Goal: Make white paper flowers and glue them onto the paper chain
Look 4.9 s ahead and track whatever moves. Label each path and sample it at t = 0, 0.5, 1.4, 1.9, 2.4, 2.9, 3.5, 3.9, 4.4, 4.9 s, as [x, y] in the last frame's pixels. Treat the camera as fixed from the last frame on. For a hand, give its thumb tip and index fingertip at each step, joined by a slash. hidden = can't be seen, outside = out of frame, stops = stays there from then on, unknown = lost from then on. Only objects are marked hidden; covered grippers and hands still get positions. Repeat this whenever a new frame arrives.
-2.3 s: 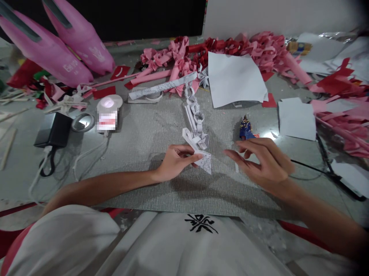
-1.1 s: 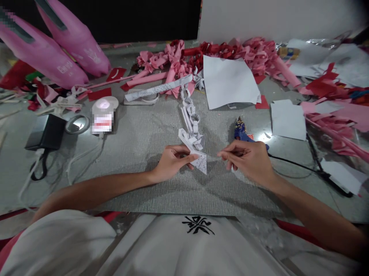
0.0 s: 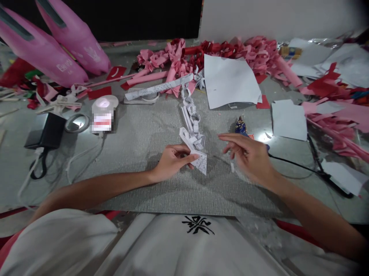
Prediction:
right hand: [227, 145]/[218, 141] [202, 161]/[205, 167] [204, 158]/[205, 160] [209, 166]/[208, 157] [204, 162]/[206, 156] [203, 162]/[205, 159] [207, 158]/[206, 152] [205, 159]/[203, 160] [228, 139]/[233, 151] [217, 153]/[215, 157]

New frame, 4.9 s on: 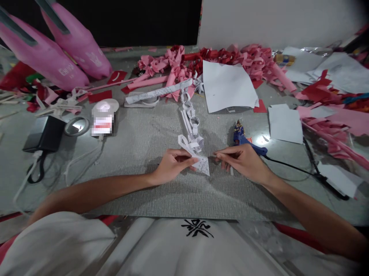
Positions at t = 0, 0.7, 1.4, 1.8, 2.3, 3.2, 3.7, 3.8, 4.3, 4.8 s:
white paper piece with pointed blade and loop: [195, 156] [195, 157] [195, 157] [194, 157] [194, 158] [197, 158] [196, 155] [196, 155] [195, 155] [197, 140]
left hand: [199, 162]/[197, 162] [200, 162]/[197, 163] [199, 161]/[198, 162] [199, 163]/[201, 161] [201, 165]/[202, 163] [201, 162]/[201, 164] [197, 156]/[200, 158] [197, 157]/[199, 161] [191, 147]/[195, 150] [183, 148]/[195, 144]
right hand: [216, 156]/[215, 160] [218, 154]/[217, 158] [225, 150]/[236, 163] [213, 160]/[211, 151] [203, 162]/[204, 163] [203, 164]/[203, 161] [219, 154]/[213, 154] [218, 156]/[213, 145] [213, 155]/[211, 143] [210, 154]/[215, 150]

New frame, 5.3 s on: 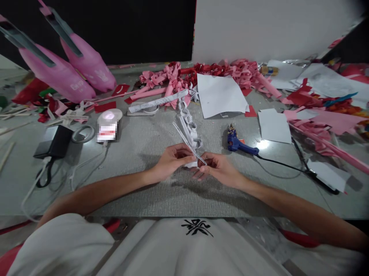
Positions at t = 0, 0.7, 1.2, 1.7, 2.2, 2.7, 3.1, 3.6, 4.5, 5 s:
left hand: [197, 158]/[193, 155] [197, 160]/[194, 160] [194, 158]/[194, 164] [193, 154]/[195, 160] [194, 155]/[194, 159] [193, 153]/[194, 155] [194, 154]/[194, 157] [194, 158]/[194, 162] [199, 163]/[194, 167] [200, 168]/[196, 171]
right hand: [199, 169]/[200, 167] [204, 168]/[202, 167] [204, 165]/[203, 171] [204, 163]/[202, 158] [203, 160]/[201, 157] [209, 166]/[207, 154] [204, 162]/[202, 160] [198, 175]/[191, 167] [199, 167]/[200, 165] [199, 170]/[200, 169]

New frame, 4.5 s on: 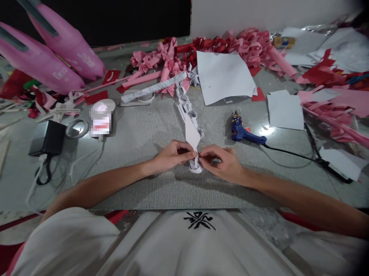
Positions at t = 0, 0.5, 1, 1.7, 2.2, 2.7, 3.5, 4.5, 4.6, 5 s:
white paper piece with pointed blade and loop: [193, 143] [194, 145] [193, 144] [187, 139] [188, 134] [187, 132] [187, 134] [186, 131] stops
blue hot glue gun: [240, 132] [240, 132] [240, 132] [237, 129] [229, 144] [220, 152] [216, 159] stops
left hand: [199, 156]/[195, 160] [201, 162]/[197, 163] [200, 158]/[199, 161] [192, 142]/[193, 144] [191, 140]/[196, 139] [190, 139]/[196, 137] [190, 140]/[193, 142] stops
right hand: [200, 160]/[201, 158] [200, 163]/[201, 162] [204, 161]/[201, 161] [248, 139]/[245, 131] [227, 154]/[223, 147] [223, 159]/[216, 155] [221, 162]/[217, 159] [222, 160]/[227, 164] stops

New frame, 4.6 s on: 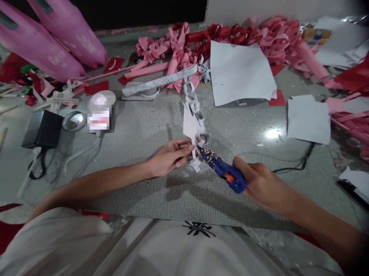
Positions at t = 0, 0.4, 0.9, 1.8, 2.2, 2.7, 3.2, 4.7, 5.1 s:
white paper piece with pointed blade and loop: [192, 136] [192, 136] [192, 136] [194, 139] [191, 144] [191, 143] [189, 142] stops
blue hot glue gun: [224, 169] [223, 168] [223, 168] [247, 138] [250, 135] [248, 139] [249, 144] stops
left hand: [197, 146]/[196, 147] [198, 147]/[197, 149] [196, 147]/[196, 148] [198, 154]/[194, 155] [198, 156]/[197, 156] [196, 148]/[195, 152] [196, 151]/[194, 152] [194, 154]/[191, 155] [193, 151]/[191, 151]
right hand: [231, 174]/[235, 178] [230, 173]/[233, 176] [232, 173]/[232, 177] [251, 152]/[250, 141] [251, 148]/[254, 139] [251, 151]/[259, 142] [215, 169]/[212, 156] [201, 157]/[201, 153] [197, 163]/[198, 158]

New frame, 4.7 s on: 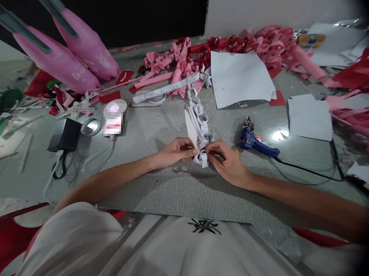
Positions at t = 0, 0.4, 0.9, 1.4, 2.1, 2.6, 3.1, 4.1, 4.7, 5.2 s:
right hand: [207, 155]/[206, 152] [203, 160]/[204, 156] [204, 156]/[204, 155] [202, 163]/[202, 151] [202, 155]/[203, 153] [201, 155]/[202, 154] [200, 155]/[203, 156] [201, 154]/[203, 151] [203, 150]/[204, 154] [202, 153]/[199, 152]

